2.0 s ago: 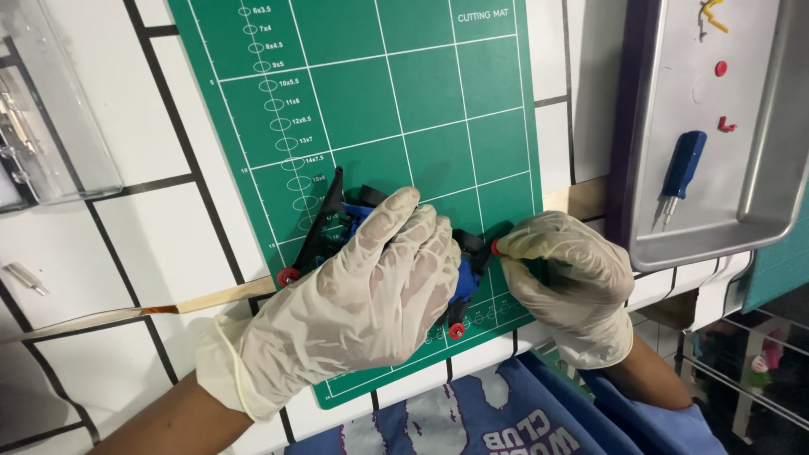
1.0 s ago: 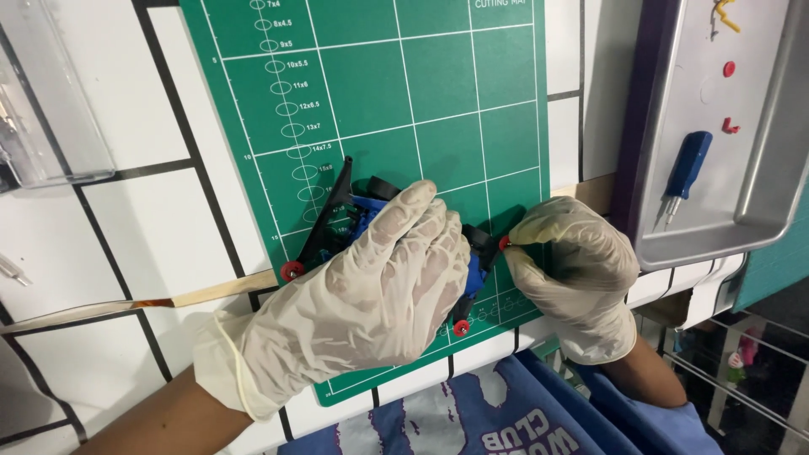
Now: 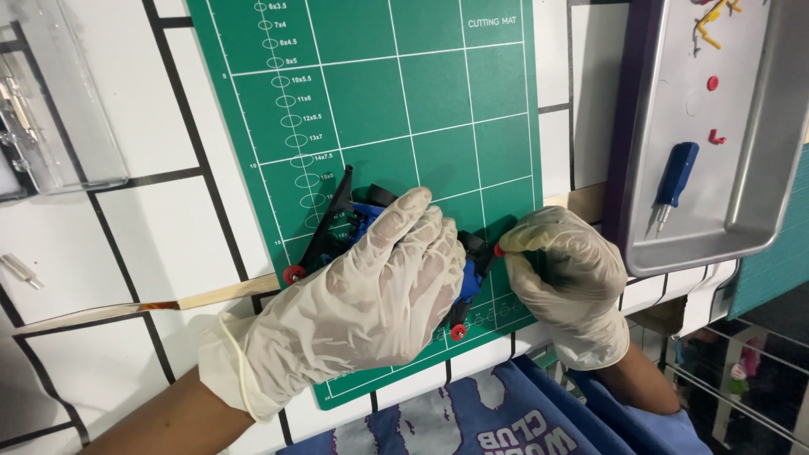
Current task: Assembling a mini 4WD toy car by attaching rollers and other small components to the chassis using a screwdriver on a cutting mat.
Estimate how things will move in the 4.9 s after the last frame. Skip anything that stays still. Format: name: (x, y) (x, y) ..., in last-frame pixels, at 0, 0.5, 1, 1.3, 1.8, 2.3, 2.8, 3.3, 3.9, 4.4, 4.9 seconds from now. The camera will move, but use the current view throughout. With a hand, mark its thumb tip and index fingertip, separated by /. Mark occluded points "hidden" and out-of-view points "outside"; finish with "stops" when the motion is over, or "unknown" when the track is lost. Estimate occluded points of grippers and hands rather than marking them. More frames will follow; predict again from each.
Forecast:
blue mini 4WD toy car: (394, 254) (394, 255) (396, 254) (398, 254) (411, 255) (437, 260) (391, 203) (425, 245) (424, 223) (420, 215) (423, 214)
blue-handled screwdriver: (674, 183) (674, 183) (674, 183) (674, 183) (674, 183) (674, 183) (667, 173) (727, 197) (559, 294) (550, 283) (527, 308)
red roller: (499, 250) (497, 252) (500, 250) (500, 248) (511, 249) (522, 251) (475, 211) (483, 292) (455, 290) stops
left hand: (442, 256)/(460, 237) (440, 254)/(464, 240) (448, 263)/(464, 242) (449, 269)/(467, 242) (472, 298)/(469, 242) (456, 298)/(490, 253) (403, 241)/(473, 222) (440, 279)/(472, 292) (478, 281)/(485, 272) (479, 272)/(480, 267) (480, 269)/(482, 270)
right hand: (515, 242)/(524, 238) (522, 234)/(509, 245) (523, 231)/(518, 234) (519, 232)/(509, 232) (522, 232)/(513, 244) (588, 259)/(639, 245) (654, 167)/(673, 177) (719, 202)/(706, 188) (544, 298)/(584, 265) (537, 292)/(543, 297) (499, 296)/(492, 285)

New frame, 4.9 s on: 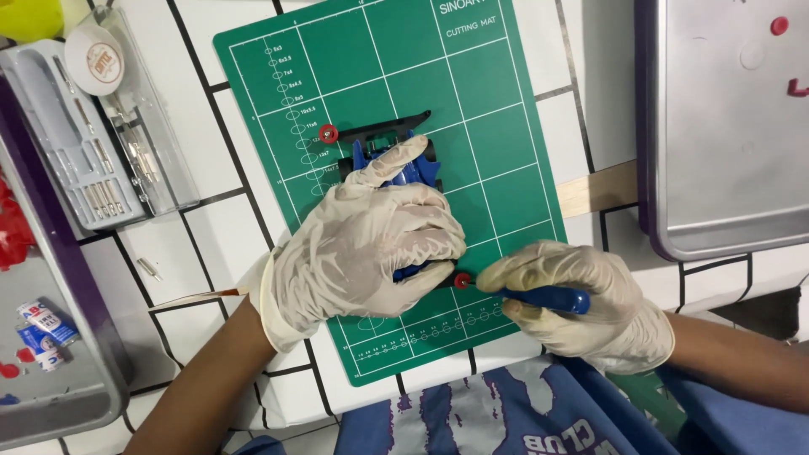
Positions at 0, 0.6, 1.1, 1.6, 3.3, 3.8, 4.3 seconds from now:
left hand: (457, 255)/(460, 255) (451, 251)/(447, 254) (441, 260)/(444, 256) (438, 258)/(443, 254) (445, 251)/(442, 257) (453, 249)/(441, 256) (463, 250)/(461, 249)
right hand: (509, 286)/(497, 274) (579, 308)/(538, 294) (558, 299)/(554, 279) (579, 332)/(577, 300) (578, 321)/(519, 296) (561, 324)/(523, 315) (556, 302)/(530, 289)

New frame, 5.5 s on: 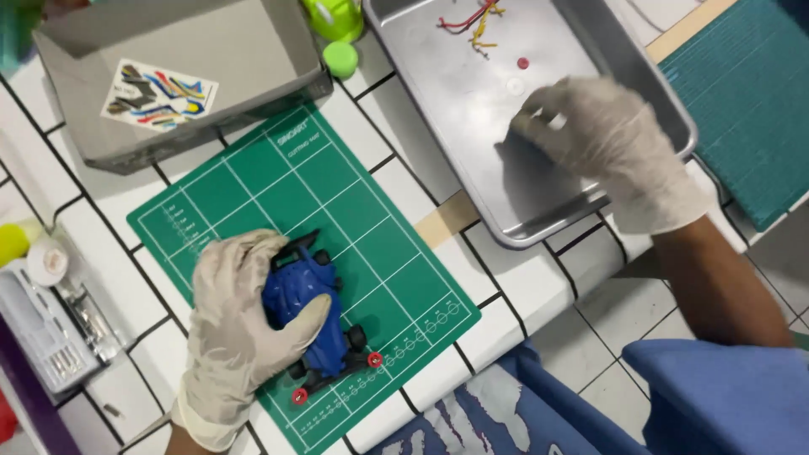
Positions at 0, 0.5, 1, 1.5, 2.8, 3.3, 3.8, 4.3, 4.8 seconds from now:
blue mini 4WD toy car: (311, 316) (311, 333) (301, 328) (302, 330) (302, 325) (299, 339) (296, 346) (299, 344) (304, 344)
red roller: (522, 62) (502, 81) (370, 271) (366, 269) (358, 266) (360, 271) (365, 270) stops
red roller: (375, 360) (354, 408) (352, 414) stops
left hand: (327, 301)/(288, 243) (342, 334)/(331, 258) (329, 339)/(329, 262) (326, 341)/(335, 267) (328, 335)/(331, 261) (324, 345)/(330, 267) (316, 358)/(327, 277) (321, 355)/(332, 273) (332, 346)/(333, 266)
right hand: (519, 123)/(532, 102) (483, 104)/(480, 84) (363, 275)/(353, 261) (355, 276)/(352, 259) (404, 260)/(370, 261) (394, 272)/(367, 260) (360, 287)/(348, 258) (360, 284)/(371, 275) (496, 146)/(480, 124)

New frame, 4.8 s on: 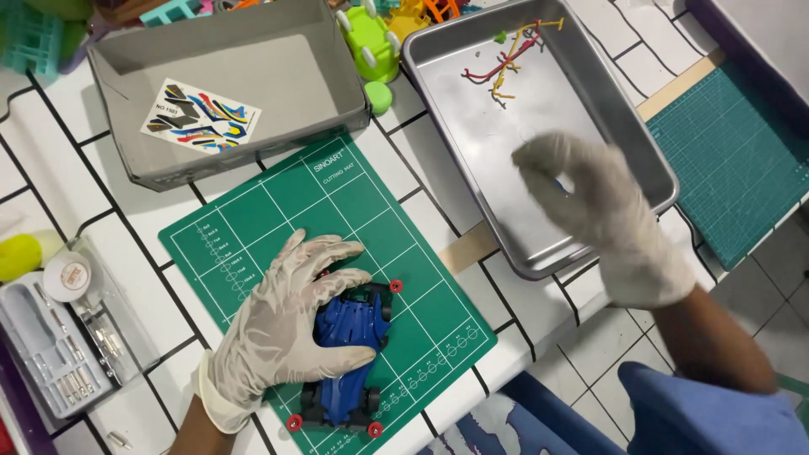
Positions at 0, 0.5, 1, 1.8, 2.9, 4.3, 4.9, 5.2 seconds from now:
blue mini 4WD toy car: (346, 354) (354, 352) (353, 332) (344, 348) stops
right hand: (522, 179)/(509, 159) (519, 70)/(516, 64) (536, 82)/(530, 70) (410, 261)/(394, 251) (412, 266)/(406, 254) (395, 280)/(395, 265) (394, 283)/(388, 270) (393, 280)/(387, 265)

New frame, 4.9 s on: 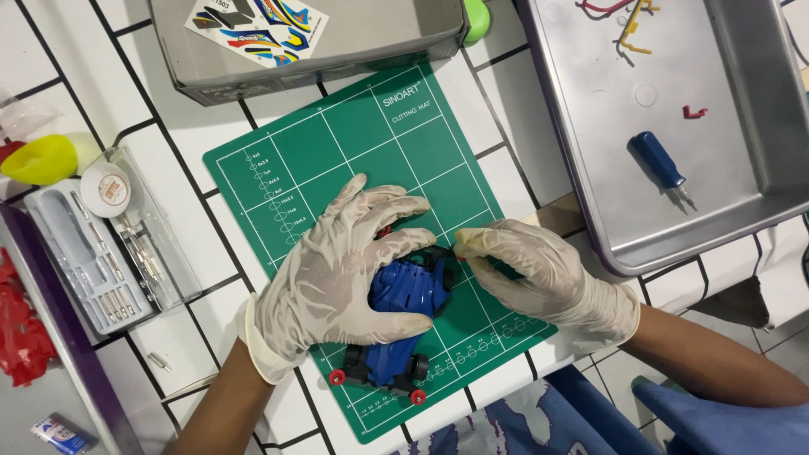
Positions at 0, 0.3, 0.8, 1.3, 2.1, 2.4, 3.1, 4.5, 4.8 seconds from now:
blue-handled screwdriver: (660, 166) (660, 166) (660, 166) (660, 166) (660, 166) (660, 166) (660, 166) (705, 127) (573, 228)
right hand: (464, 252)/(463, 238) (464, 249)/(465, 233) (464, 251)/(465, 241) (464, 252)/(467, 231) (471, 248)/(457, 236) (466, 246)/(456, 236) (469, 247)/(457, 236) (710, 123)/(704, 112) (589, 238)/(601, 198)

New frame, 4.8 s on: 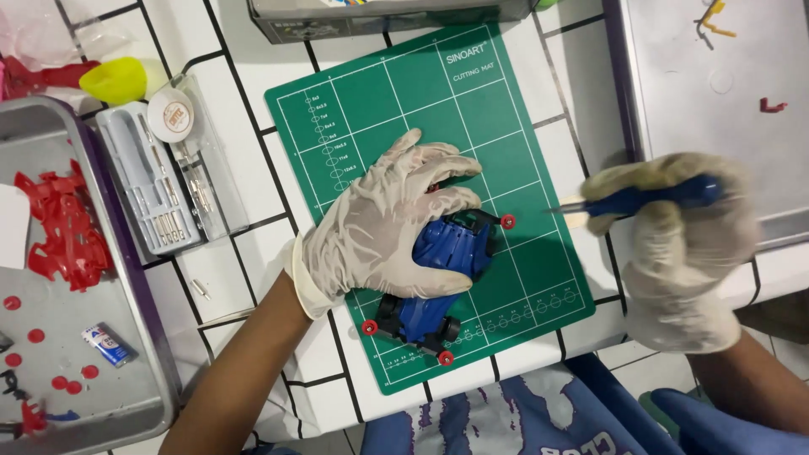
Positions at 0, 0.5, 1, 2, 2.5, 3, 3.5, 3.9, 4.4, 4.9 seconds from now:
blue-handled screwdriver: (638, 200) (598, 205) (582, 218) (581, 193) (575, 224) (577, 217) (582, 216) (573, 210) (577, 220) (578, 211)
left hand: (470, 291)/(482, 216) (472, 289)/(481, 213) (477, 286)/(480, 206) (474, 298)/(492, 228) (474, 291)/(485, 219) (477, 289)/(483, 209) (479, 289)/(484, 211) (477, 291)/(487, 218) (477, 291)/(486, 212) (475, 297)/(492, 226)
right hand: (659, 208)/(674, 171) (619, 223)/(610, 190) (577, 239)/(577, 211) (598, 203)/(607, 166) (591, 228)/(612, 213) (598, 223)/(610, 211) (570, 219)/(596, 197) (596, 208)/(593, 197) (585, 230)/(594, 218) (565, 219)/(592, 194)

